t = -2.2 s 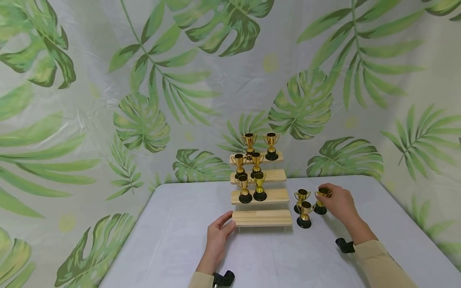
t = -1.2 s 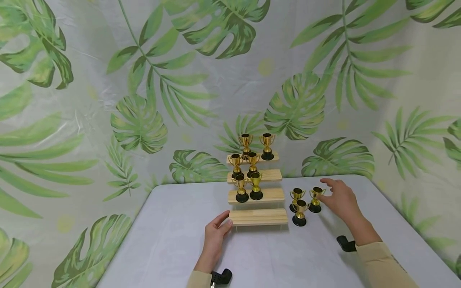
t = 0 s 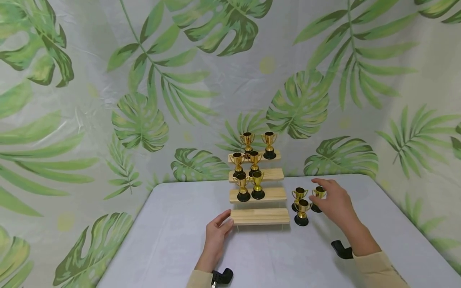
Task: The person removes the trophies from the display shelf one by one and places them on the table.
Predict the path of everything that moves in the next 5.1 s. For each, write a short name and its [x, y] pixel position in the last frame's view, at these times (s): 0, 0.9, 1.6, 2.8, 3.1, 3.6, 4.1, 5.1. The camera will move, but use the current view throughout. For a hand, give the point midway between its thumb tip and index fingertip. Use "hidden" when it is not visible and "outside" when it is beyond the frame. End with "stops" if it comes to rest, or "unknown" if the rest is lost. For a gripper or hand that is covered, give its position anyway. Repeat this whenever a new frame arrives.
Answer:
right hand: [313, 188] [294, 185] [281, 182] [266, 175] [262, 175] [257, 175] [257, 177] [260, 179]

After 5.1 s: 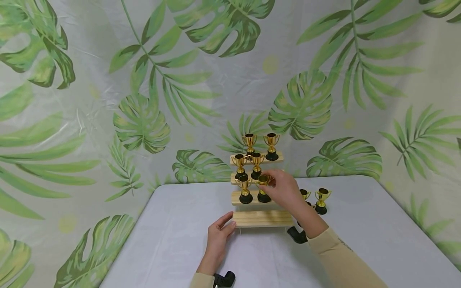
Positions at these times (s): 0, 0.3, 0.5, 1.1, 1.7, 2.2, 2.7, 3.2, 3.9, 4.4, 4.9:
small gold trophy with black base: [264, 189] [266, 188] [268, 186] [275, 186] [287, 184] [300, 184] [310, 185] [323, 188] [333, 199] [332, 206] [329, 211]
right hand: [262, 180] [264, 179] [267, 178] [274, 176] [286, 174] [299, 173] [310, 175] [323, 177] [331, 187] [330, 195] [328, 200]

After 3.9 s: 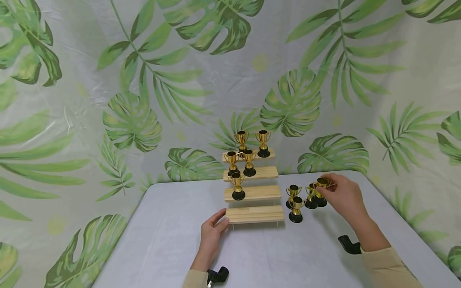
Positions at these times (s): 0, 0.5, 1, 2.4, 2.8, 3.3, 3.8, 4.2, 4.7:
small gold trophy with black base: [321, 193] [320, 200] [318, 205] [315, 208] stops
right hand: [321, 182] [320, 190] [318, 195] [321, 194] [323, 191] [318, 190] [304, 188] [291, 189] [278, 187]

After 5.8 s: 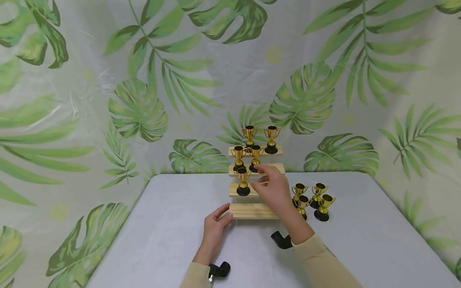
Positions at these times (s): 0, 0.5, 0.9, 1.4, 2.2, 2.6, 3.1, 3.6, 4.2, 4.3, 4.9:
small gold trophy with black base: [243, 182] [243, 182] [243, 182] [243, 182] [244, 183] [246, 184] [250, 185] [254, 185] [262, 186] [265, 186] [280, 186]
right hand: [254, 174] [249, 170] [243, 170] [241, 173] [242, 173] [245, 173] [248, 173] [253, 175] [260, 175] [263, 175] [279, 176]

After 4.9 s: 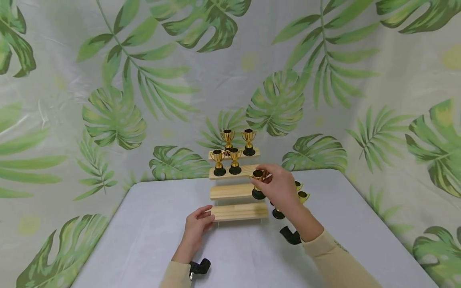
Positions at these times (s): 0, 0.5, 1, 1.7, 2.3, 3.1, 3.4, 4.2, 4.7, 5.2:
small gold trophy with black base: [258, 185] [272, 188] [285, 193] [291, 206] [287, 216] [283, 220] stops
right hand: [256, 175] [269, 178] [283, 183] [290, 195] [285, 205] [282, 210] [282, 209] [286, 202] [283, 194] [273, 187]

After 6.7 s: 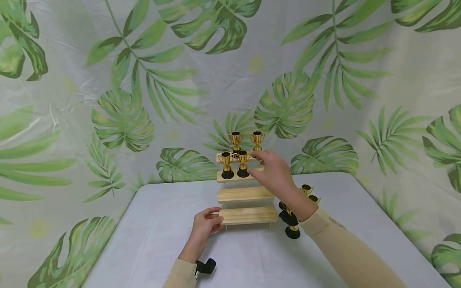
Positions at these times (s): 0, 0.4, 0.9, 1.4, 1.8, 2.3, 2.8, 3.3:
small gold trophy with black base: [243, 164] [243, 164] [243, 164] [243, 164] [243, 164] [247, 164] [253, 163] [266, 162]
right hand: [251, 163] [247, 155] [242, 152] [240, 155] [240, 156] [243, 157] [249, 156] [263, 154]

